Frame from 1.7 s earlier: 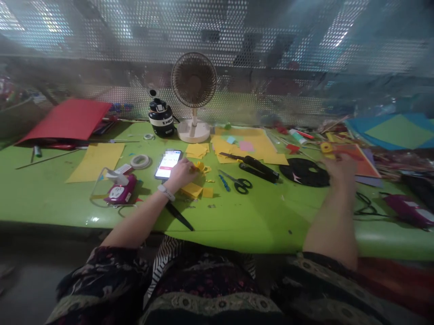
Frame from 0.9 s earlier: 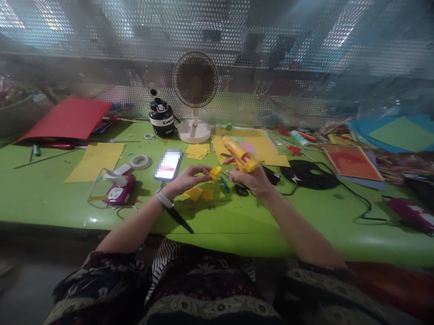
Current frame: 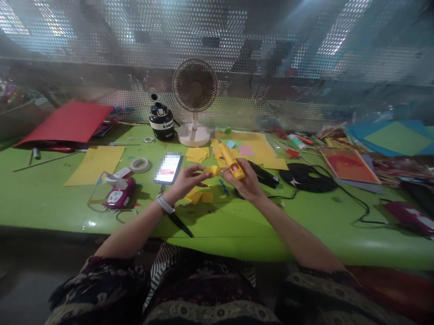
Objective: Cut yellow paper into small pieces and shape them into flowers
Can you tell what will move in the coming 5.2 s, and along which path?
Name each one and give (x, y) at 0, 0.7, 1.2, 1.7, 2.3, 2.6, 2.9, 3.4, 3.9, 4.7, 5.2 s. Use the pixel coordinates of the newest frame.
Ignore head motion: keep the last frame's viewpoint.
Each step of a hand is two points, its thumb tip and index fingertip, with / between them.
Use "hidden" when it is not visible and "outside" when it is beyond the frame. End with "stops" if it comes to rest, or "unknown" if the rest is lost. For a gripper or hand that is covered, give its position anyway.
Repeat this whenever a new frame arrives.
yellow hot glue gun: (228, 160) (230, 168) (228, 168) stops
yellow paper flower: (213, 171) (202, 162) stops
left hand: (210, 175)/(206, 174) (204, 167)/(199, 168) stops
right hand: (223, 174)/(230, 167) (218, 178)/(221, 177) (215, 179)/(218, 179) (215, 180)/(215, 174) stops

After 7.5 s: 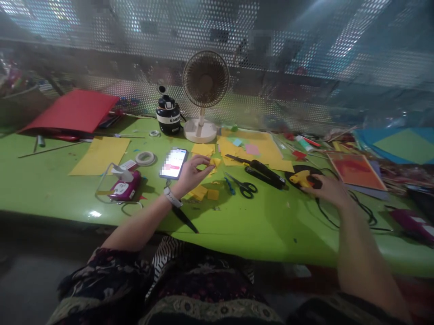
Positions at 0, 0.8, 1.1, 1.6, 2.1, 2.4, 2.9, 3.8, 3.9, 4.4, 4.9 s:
yellow paper flower: (214, 162) (199, 145) (200, 147) (205, 155) (213, 162) (215, 162) (217, 164) (215, 162) stops
left hand: (214, 167)/(211, 168) (198, 149)/(196, 151) (199, 151)/(197, 152) (206, 159)/(203, 160) (215, 164)/(210, 167) (215, 168)/(211, 166) (216, 170)/(212, 168) (215, 169)/(210, 165) (214, 169)/(209, 165) (213, 167)/(207, 164) (213, 165)/(210, 164)
right hand: (302, 187)/(307, 179) (238, 166)/(236, 169) (231, 173)/(231, 175) (219, 182)/(219, 185) (217, 174)/(214, 174) (217, 174)/(221, 167) (217, 173)/(224, 169) (215, 170)/(221, 168) (213, 171)/(218, 168) (210, 173)/(213, 173) (217, 170)/(218, 170)

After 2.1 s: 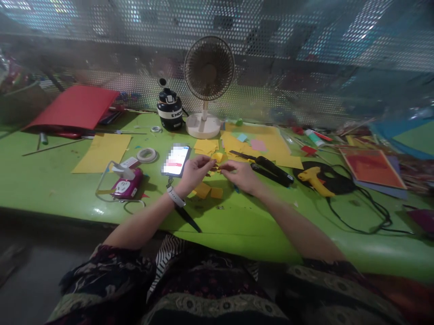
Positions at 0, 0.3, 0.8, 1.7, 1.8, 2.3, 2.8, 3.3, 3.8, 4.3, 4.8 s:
left hand: (219, 161)/(214, 164) (219, 166)/(214, 163) (220, 168)/(216, 165) (218, 167)/(213, 163) (218, 167)/(212, 163) (217, 164)/(210, 161) (217, 163)/(214, 161) (217, 169)/(219, 166) stops
right hand: (221, 172)/(218, 172) (221, 172)/(226, 165) (221, 171)/(229, 167) (218, 168)/(225, 166) (216, 169)/(222, 166) (214, 171)/(217, 171) (221, 168)/(222, 168) stops

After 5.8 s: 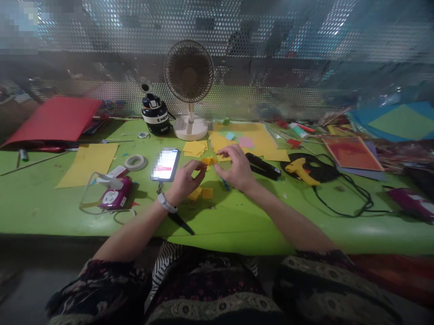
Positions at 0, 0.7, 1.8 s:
left hand: (204, 170)/(206, 169) (206, 172)/(209, 170) (201, 167)/(208, 160)
right hand: (217, 164)/(217, 157) (215, 165)/(213, 157) (223, 155)/(221, 156)

